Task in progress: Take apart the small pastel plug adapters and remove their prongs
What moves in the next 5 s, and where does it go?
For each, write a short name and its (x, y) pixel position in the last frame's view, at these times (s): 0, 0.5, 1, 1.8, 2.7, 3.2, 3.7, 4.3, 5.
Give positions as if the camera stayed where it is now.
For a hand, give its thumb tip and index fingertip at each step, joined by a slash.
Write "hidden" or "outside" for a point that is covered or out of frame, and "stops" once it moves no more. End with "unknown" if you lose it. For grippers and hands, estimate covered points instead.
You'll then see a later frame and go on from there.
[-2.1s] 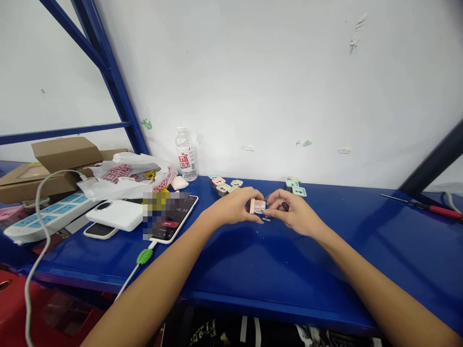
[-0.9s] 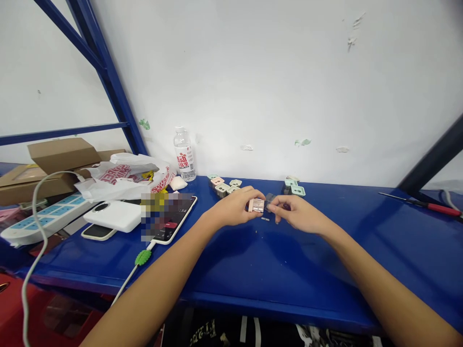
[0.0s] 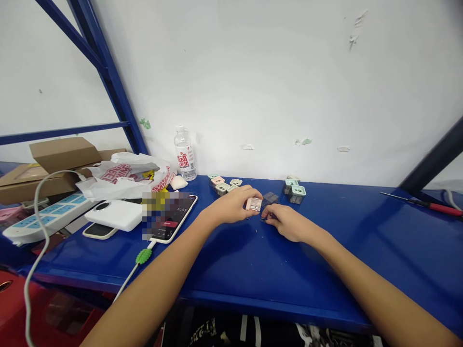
small red-handled screwdriver: hidden hidden hidden hidden hidden (289, 198) (280, 200) (280, 203) (285, 198)
small metal contact strip: (265, 220) (265, 218) (266, 216) (264, 203) hidden hidden hidden hidden hidden
left hand: (255, 212)/(262, 202) (254, 211)/(260, 201) (254, 211)/(259, 200) (259, 216)/(264, 201) (265, 220)/(271, 209) (256, 208)/(257, 198) (254, 210)/(260, 200) (253, 220)/(261, 218) (261, 219)/(258, 220)
right hand: (269, 219)/(263, 221) (270, 218)/(267, 221) (267, 218)/(265, 218) (266, 205)/(262, 200) (262, 209)/(264, 197) (283, 182)/(283, 198) (267, 198)/(275, 212) (276, 189)/(280, 203) (287, 183)/(285, 197)

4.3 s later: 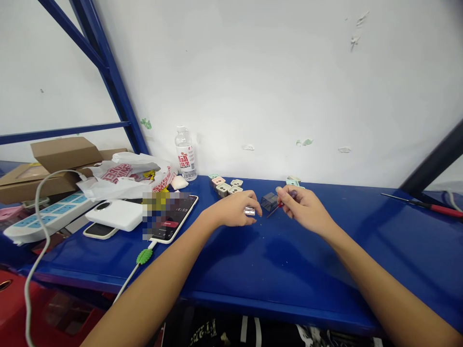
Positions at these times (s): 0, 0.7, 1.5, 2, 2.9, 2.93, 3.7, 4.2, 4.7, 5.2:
small red-handled screwdriver: (281, 204) (285, 199) (286, 198) (282, 197) (276, 198) (276, 198) (269, 203) (273, 204) (268, 205) (269, 204)
right hand: (277, 190)/(280, 204) (287, 184)/(286, 198) (287, 185)/(288, 196) (285, 192)/(281, 191) (281, 196)/(278, 185) (281, 196)/(277, 185) (275, 203)/(268, 178) (270, 210)/(264, 189) (274, 205)/(267, 178) (271, 208)/(259, 189)

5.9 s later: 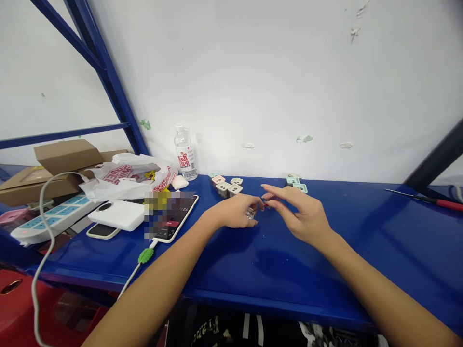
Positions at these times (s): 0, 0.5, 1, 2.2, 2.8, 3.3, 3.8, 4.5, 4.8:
pink plug adapter body: (250, 213) (237, 202) (239, 205) hidden hidden (244, 208) (252, 214) (252, 216) (251, 218)
small red-handled screwdriver: (268, 200) (262, 203) (266, 202) (272, 197) (273, 197) (280, 194) (274, 200) (270, 205) (270, 206)
left hand: (255, 224)/(262, 212) (238, 213)/(246, 205) (245, 219)/(247, 211) (253, 212)/(252, 215) (253, 212)/(250, 218) (252, 224)/(261, 205) (250, 222)/(264, 213) (251, 225)/(264, 215) (251, 225)/(261, 217)
right hand: (272, 202)/(260, 188) (269, 199)/(260, 191) (270, 199)/(263, 190) (278, 193)/(274, 182) (279, 194)/(273, 181) (286, 190)/(284, 177) (279, 199)/(274, 186) (271, 205)/(261, 193) (267, 210)/(258, 190)

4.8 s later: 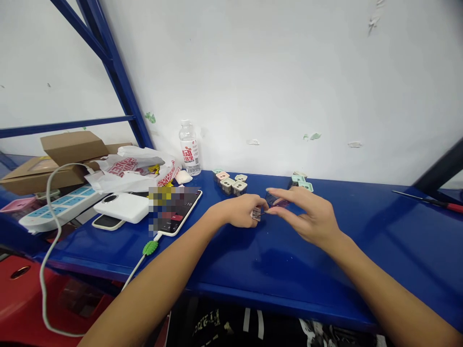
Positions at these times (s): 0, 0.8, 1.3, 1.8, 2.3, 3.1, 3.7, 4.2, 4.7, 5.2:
pink plug adapter body: (255, 214) (256, 214) (256, 214) (256, 214) (256, 214) (258, 203) (260, 207) (263, 206) (264, 201) (268, 200)
dark translucent adapter shell: (271, 198) (271, 198) hidden hidden hidden (273, 199) (268, 208) stops
left hand: (256, 222)/(266, 214) (256, 222)/(265, 215) (256, 223)/(265, 214) (256, 222)/(264, 215) (256, 222)/(267, 213) (270, 221)/(265, 182) (273, 232)/(273, 179) (282, 230)/(272, 171) (282, 209)/(277, 182) (272, 205)/(269, 195)
right hand: (275, 207)/(267, 186) (274, 205)/(265, 186) (280, 202)/(272, 173) (275, 204)/(266, 183) (276, 204)/(264, 197) (276, 208)/(275, 196) (269, 216)/(268, 205) (273, 218)/(270, 206) (264, 218)/(266, 211) (281, 205)/(286, 197)

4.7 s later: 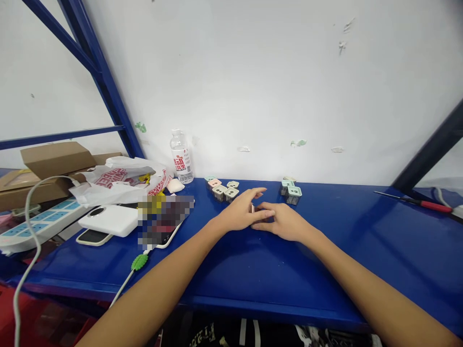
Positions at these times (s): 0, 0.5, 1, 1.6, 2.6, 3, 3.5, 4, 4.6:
pink plug adapter body: (253, 208) (259, 207) (249, 197) (243, 188) stops
dark translucent adapter shell: (258, 211) (261, 213) (248, 204) (243, 196) (243, 196) (243, 196) hidden hidden hidden
mint green plug adapter body: (294, 191) (294, 191) (297, 193) (266, 211) (266, 208) (264, 208) (266, 211) (264, 206) (253, 207)
dark translucent adapter shell: (292, 200) (293, 200) (294, 200) (255, 213) (248, 216) (244, 211) (243, 205) (242, 202) hidden
left hand: (271, 215)/(266, 188) (262, 212)/(259, 201) (248, 205)/(249, 200) (260, 229)/(263, 209) (253, 224)/(254, 213) (256, 215)/(255, 213) (255, 210)/(249, 207) (246, 214)/(241, 204) (256, 207)/(252, 208)
right hand: (255, 224)/(257, 217) (271, 211)/(276, 202) (287, 198)/(298, 192) (258, 223)/(269, 213) (264, 212)/(263, 207) (265, 211)/(261, 210) (267, 210)/(267, 212) (266, 206)/(267, 209) (260, 215)/(258, 196)

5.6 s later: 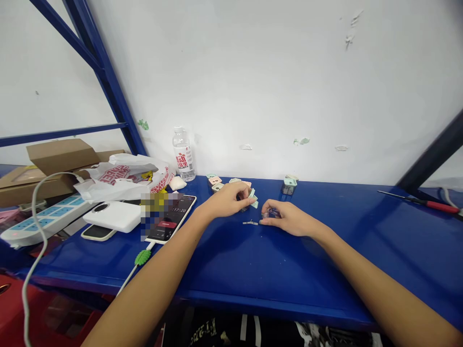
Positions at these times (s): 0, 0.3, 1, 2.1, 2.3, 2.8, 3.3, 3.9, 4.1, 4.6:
clear plastic adapter insert: (269, 216) (268, 213) (267, 199) (265, 196) (263, 201) (259, 202) (258, 204) (259, 203) (260, 202) (261, 199)
left hand: (256, 199)/(244, 202) (256, 201)/(244, 203) (258, 206)/(259, 190) (263, 191)/(260, 187) (264, 193)/(268, 185) (264, 188)/(260, 194) (265, 187)/(263, 192) (264, 188)/(266, 191) (264, 188)/(269, 186) (264, 187)/(267, 185)
right hand: (261, 220)/(264, 217) (260, 217)/(266, 216) (266, 201)/(265, 199) (264, 197)/(272, 203) (260, 202)/(267, 212) (259, 205)/(267, 222) (257, 207)/(264, 224) (258, 207)/(264, 223) (260, 204)/(266, 221) (262, 204)/(268, 218)

